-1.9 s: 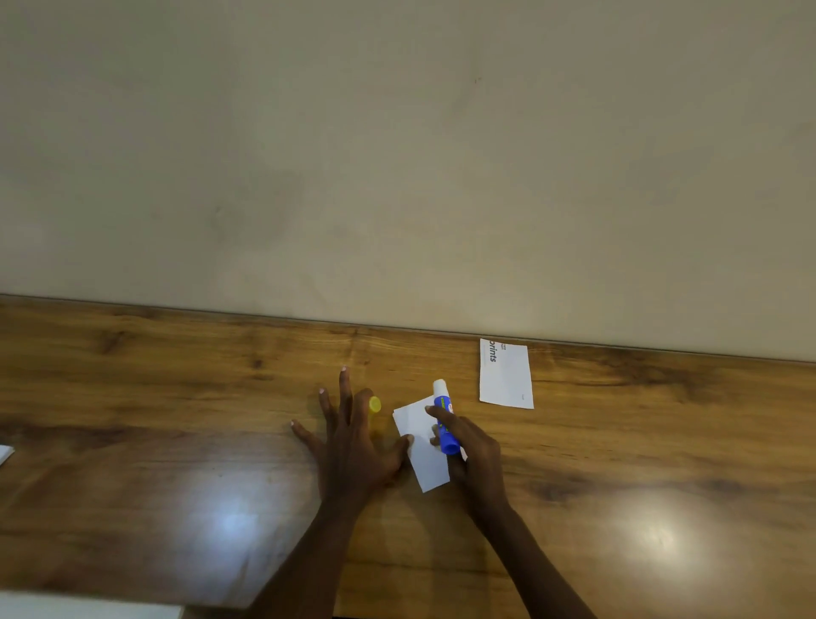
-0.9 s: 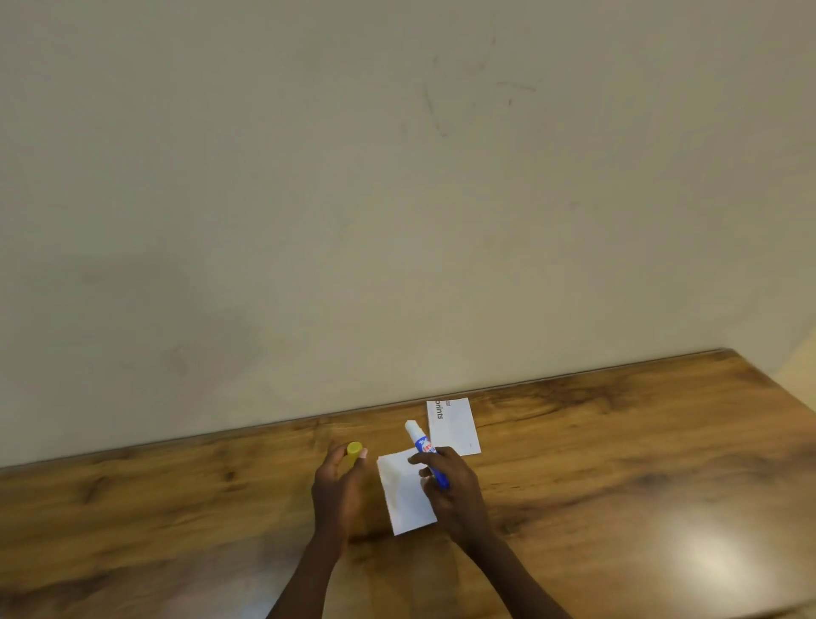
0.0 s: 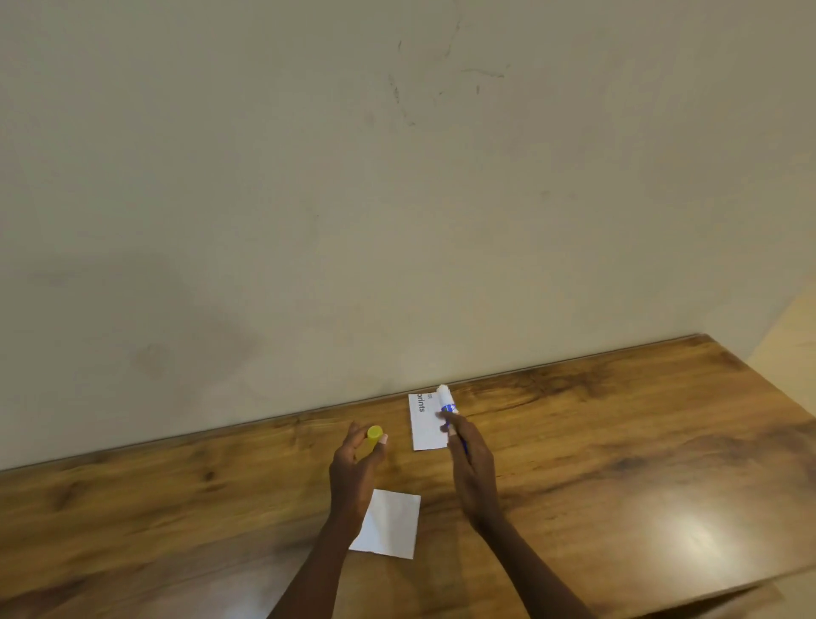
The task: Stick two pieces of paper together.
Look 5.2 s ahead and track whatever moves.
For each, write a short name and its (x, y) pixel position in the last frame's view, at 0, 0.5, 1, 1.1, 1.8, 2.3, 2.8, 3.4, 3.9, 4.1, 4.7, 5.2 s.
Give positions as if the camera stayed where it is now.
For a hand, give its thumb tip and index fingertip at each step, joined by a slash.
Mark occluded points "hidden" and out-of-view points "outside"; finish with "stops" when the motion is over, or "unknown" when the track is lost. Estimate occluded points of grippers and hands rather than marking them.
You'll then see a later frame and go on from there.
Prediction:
blue glue stick: (449, 410) (581, 386) (535, 418) (537, 422) (547, 419) stops
yellow glue cap: (375, 433) (511, 417) (512, 427) (511, 433) stops
blank white paper: (388, 523) (388, 523) (388, 523) (388, 523) (388, 523) (388, 523) (376, 522) (383, 493) (365, 499) (366, 507) (373, 512) (375, 512)
white paper with printed text: (428, 421) (428, 421) (428, 421) (428, 421) (428, 421) (435, 416) (424, 420) (397, 463) (382, 477) (379, 478) (377, 479) (370, 480)
left hand: (392, 436)/(377, 420) (520, 418)/(509, 404) (520, 426)/(507, 404) (520, 433)/(508, 411) (454, 432)/(435, 409) (439, 489)/(419, 472) (356, 485)/(341, 466) (368, 496)/(351, 466) (369, 497)/(331, 465) (367, 497)/(330, 465) (363, 496)/(328, 466) (363, 490)/(335, 466)
right hand: (449, 427)/(452, 404) (578, 389)/(590, 377) (533, 423)/(539, 399) (535, 428)/(541, 403) (530, 428)/(527, 411) (434, 424)/(464, 409) (435, 426)/(434, 416) (418, 474)/(406, 457) (416, 534)/(387, 480) (416, 538)/(382, 488) (411, 546)/(380, 502) (397, 533)/(377, 496)

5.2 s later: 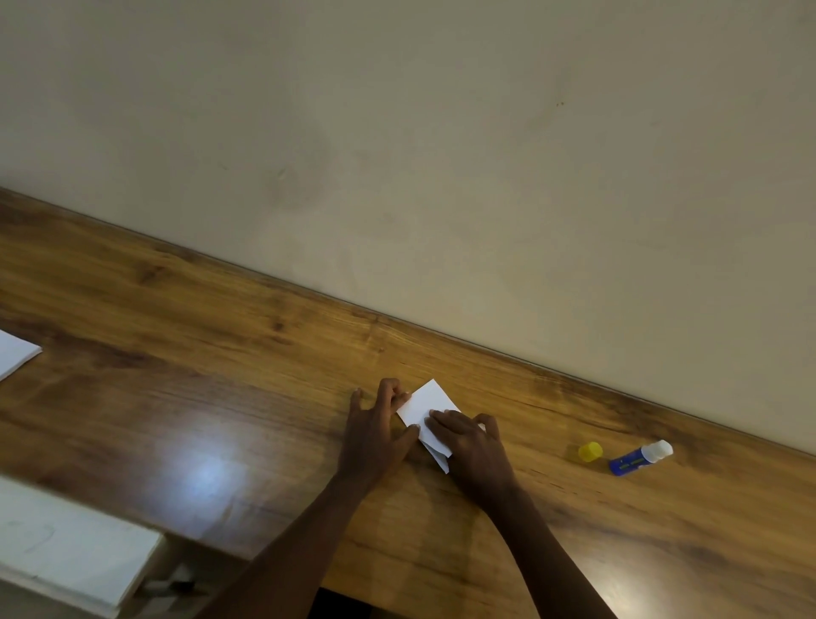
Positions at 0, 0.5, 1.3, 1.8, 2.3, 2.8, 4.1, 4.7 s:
left hand: (419, 420)/(401, 382) (421, 423)/(410, 394) (419, 430)/(404, 414) (419, 430)/(405, 416) (401, 403)/(403, 407) (402, 406)/(407, 402) (416, 425)/(408, 415) (422, 410)/(418, 382)
right hand: (429, 475)/(425, 431) (429, 469)/(433, 432) (443, 402)/(438, 377) (458, 456)/(461, 432) (425, 450)/(422, 451) (406, 426)/(402, 426) (474, 461)/(472, 436) (426, 500)/(426, 478)

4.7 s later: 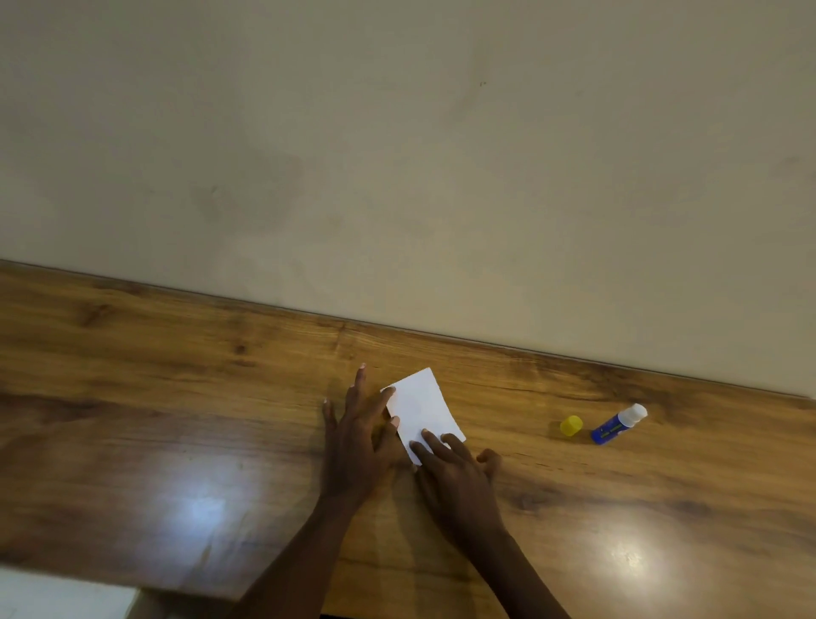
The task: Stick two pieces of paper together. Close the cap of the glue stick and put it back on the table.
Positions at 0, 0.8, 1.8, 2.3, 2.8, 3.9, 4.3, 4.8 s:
blue glue stick: (618, 424) (618, 424) (616, 411) (753, 147) outside hidden hidden hidden
yellow glue cap: (570, 425) (570, 425) (561, 409) (642, 72) hidden hidden hidden hidden
white paper with printed text: (423, 415) (441, 371) stops
left hand: (395, 411)/(389, 384) (413, 407)/(384, 371) (571, 414)/(564, 394) (644, 78)/(663, 70) outside unknown
right hand: (411, 501)/(409, 479) (465, 381)/(462, 360) (605, 419)/(613, 403) (727, 144)/(712, 148) outside unknown

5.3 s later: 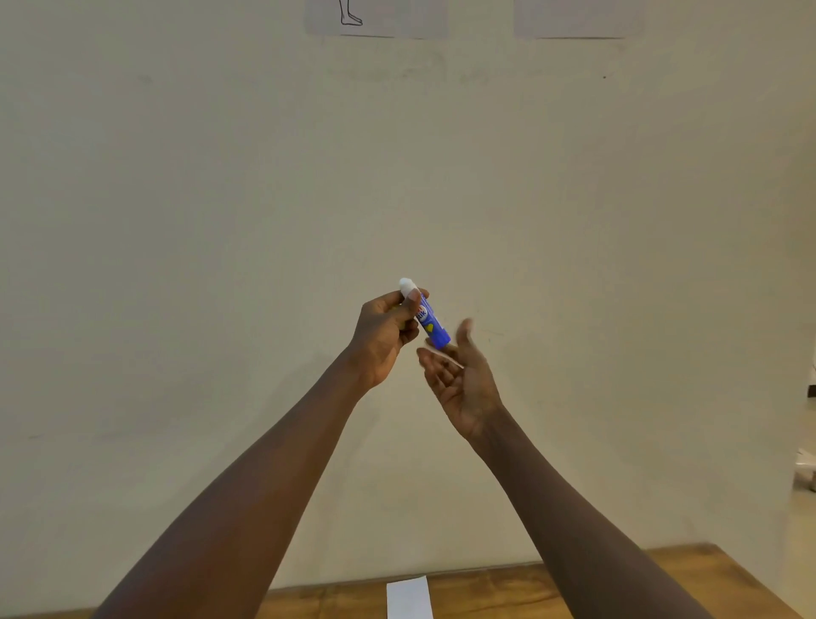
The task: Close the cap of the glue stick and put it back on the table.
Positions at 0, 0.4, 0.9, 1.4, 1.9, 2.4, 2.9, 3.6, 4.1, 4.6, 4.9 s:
blue glue stick: (426, 315) (425, 318) (422, 323) (421, 322) (416, 328) (413, 332) (414, 334) (421, 351) (407, 354) (408, 362) (412, 369)
yellow glue cap: hidden hidden hidden hidden hidden hidden (395, 351) (391, 338) (387, 328) (391, 332) (397, 343)
left hand: (419, 293)/(433, 298) (420, 295)/(432, 300) (411, 293)/(428, 304) (411, 296)/(425, 303) (404, 303)/(421, 311) (398, 308)/(414, 312) (396, 316)/(411, 324) (406, 331)/(417, 331) (385, 319)/(392, 306) (398, 328)/(413, 313) (404, 339)/(416, 322)
right hand: (458, 323)/(425, 343) (452, 328)/(429, 336) (428, 347)/(431, 336) (436, 335)/(421, 339) (432, 335)/(420, 340) (430, 337)/(425, 344) (425, 335)/(420, 368) (437, 360)/(413, 372) (419, 367)/(406, 368) (418, 374)/(407, 378) (421, 384)/(412, 385)

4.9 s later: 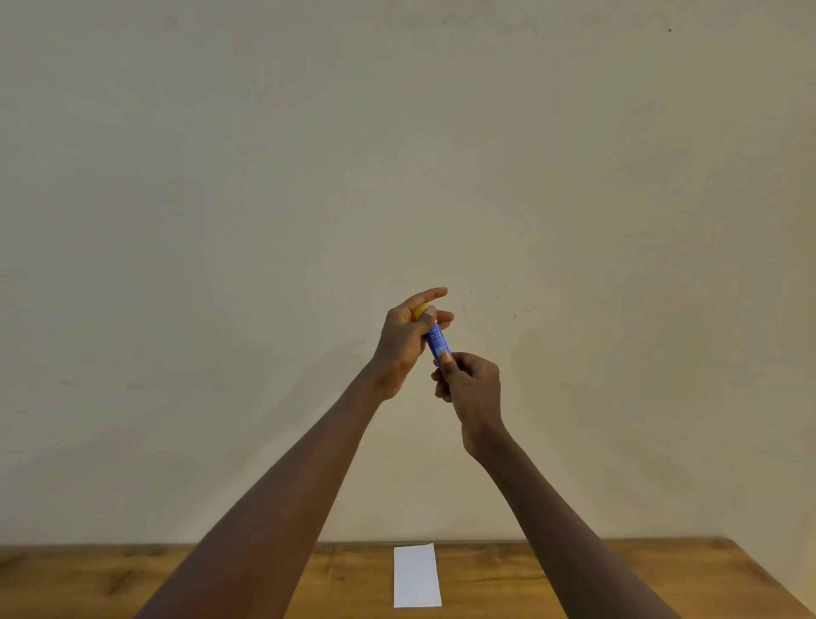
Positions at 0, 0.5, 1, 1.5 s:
blue glue stick: (436, 340) (462, 436) (501, 545) (499, 561)
yellow glue cap: (422, 311) (461, 408) (504, 525) (501, 546)
left hand: (429, 308)/(442, 291) (457, 419)/(445, 376) (386, 535)/(370, 493) (383, 564)/(369, 524)
right hand: (444, 355)/(434, 356) (459, 448)/(468, 448) (495, 554)/(501, 550) (496, 575)/(500, 563)

